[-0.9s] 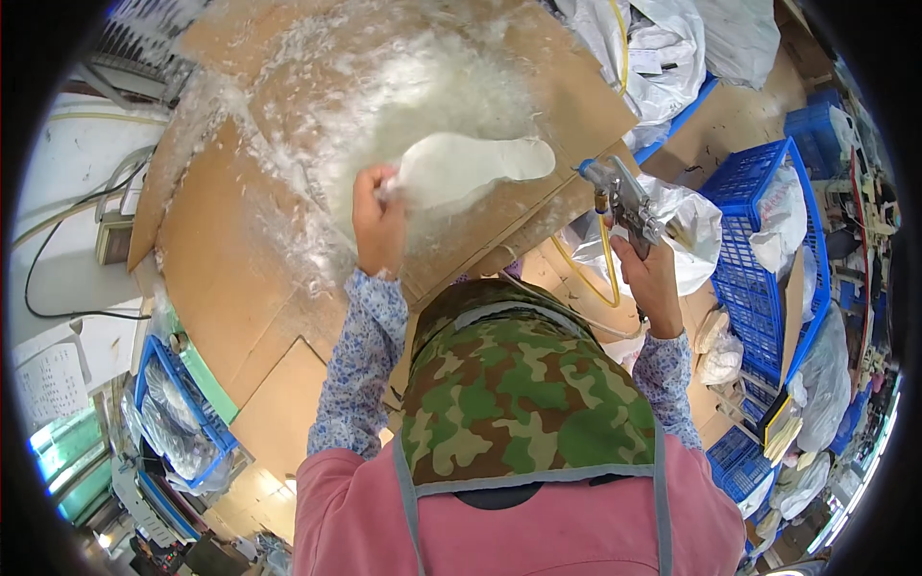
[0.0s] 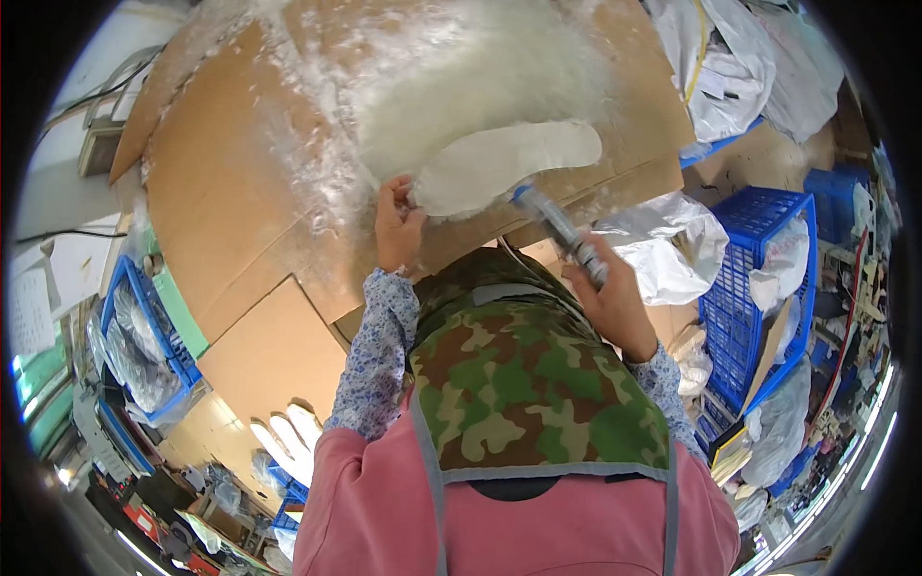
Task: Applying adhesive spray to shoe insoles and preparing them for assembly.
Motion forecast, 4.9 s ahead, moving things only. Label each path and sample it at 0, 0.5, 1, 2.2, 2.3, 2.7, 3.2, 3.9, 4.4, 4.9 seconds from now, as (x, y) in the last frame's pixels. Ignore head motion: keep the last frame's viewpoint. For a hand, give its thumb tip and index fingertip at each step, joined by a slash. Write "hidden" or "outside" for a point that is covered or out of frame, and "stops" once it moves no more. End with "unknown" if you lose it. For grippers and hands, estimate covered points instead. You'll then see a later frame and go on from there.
metal spray gun with blue nozzle: (562, 233) (612, 220) (619, 215) (515, 239) (509, 245) (507, 251) (552, 226) (611, 211) (641, 212) (711, 100)
left hand: (421, 209)/(409, 180) (472, 191)/(487, 162) (500, 162)/(510, 149) (415, 208)/(407, 190) (424, 205)/(411, 187) (425, 205)/(413, 188) (420, 208)/(410, 189) (413, 212)/(402, 192) (407, 211)/(400, 193) (398, 203)/(388, 168)
right hand: (567, 281)/(568, 246) (603, 261)/(611, 236) (615, 254)/(618, 231) (535, 274)/(528, 234) (531, 283)/(522, 241) (535, 297)/(523, 253) (559, 266)/(565, 236) (608, 242)/(616, 227) (633, 241)/(643, 226) (705, 126)/(695, 133)

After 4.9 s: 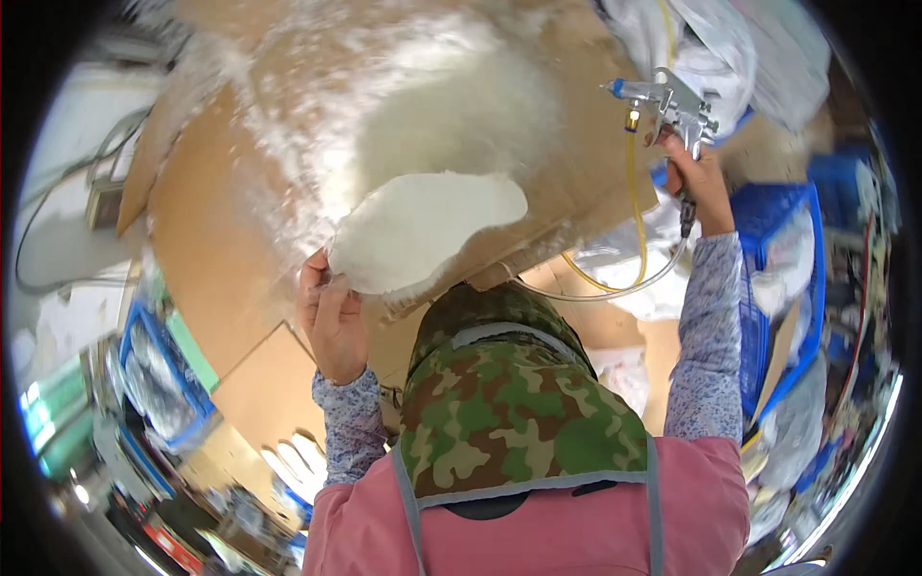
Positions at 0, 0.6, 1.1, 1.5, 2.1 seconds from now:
white fleece-edged insole: (425, 225) (296, 417) (333, 449) (356, 457) (342, 463)
metal spray gun with blue nozzle: (673, 108) (588, 59) hidden hidden hidden
left hand: (340, 276)/(331, 243) (290, 467)/(272, 449) (341, 506)/(327, 496) (390, 494)/(384, 501) (366, 509)/(361, 506)
right hand: (667, 140)/(659, 148) (592, 77)/(605, 57) (329, 369)/(339, 384) (335, 421)/(332, 414) (340, 402)/(344, 401)

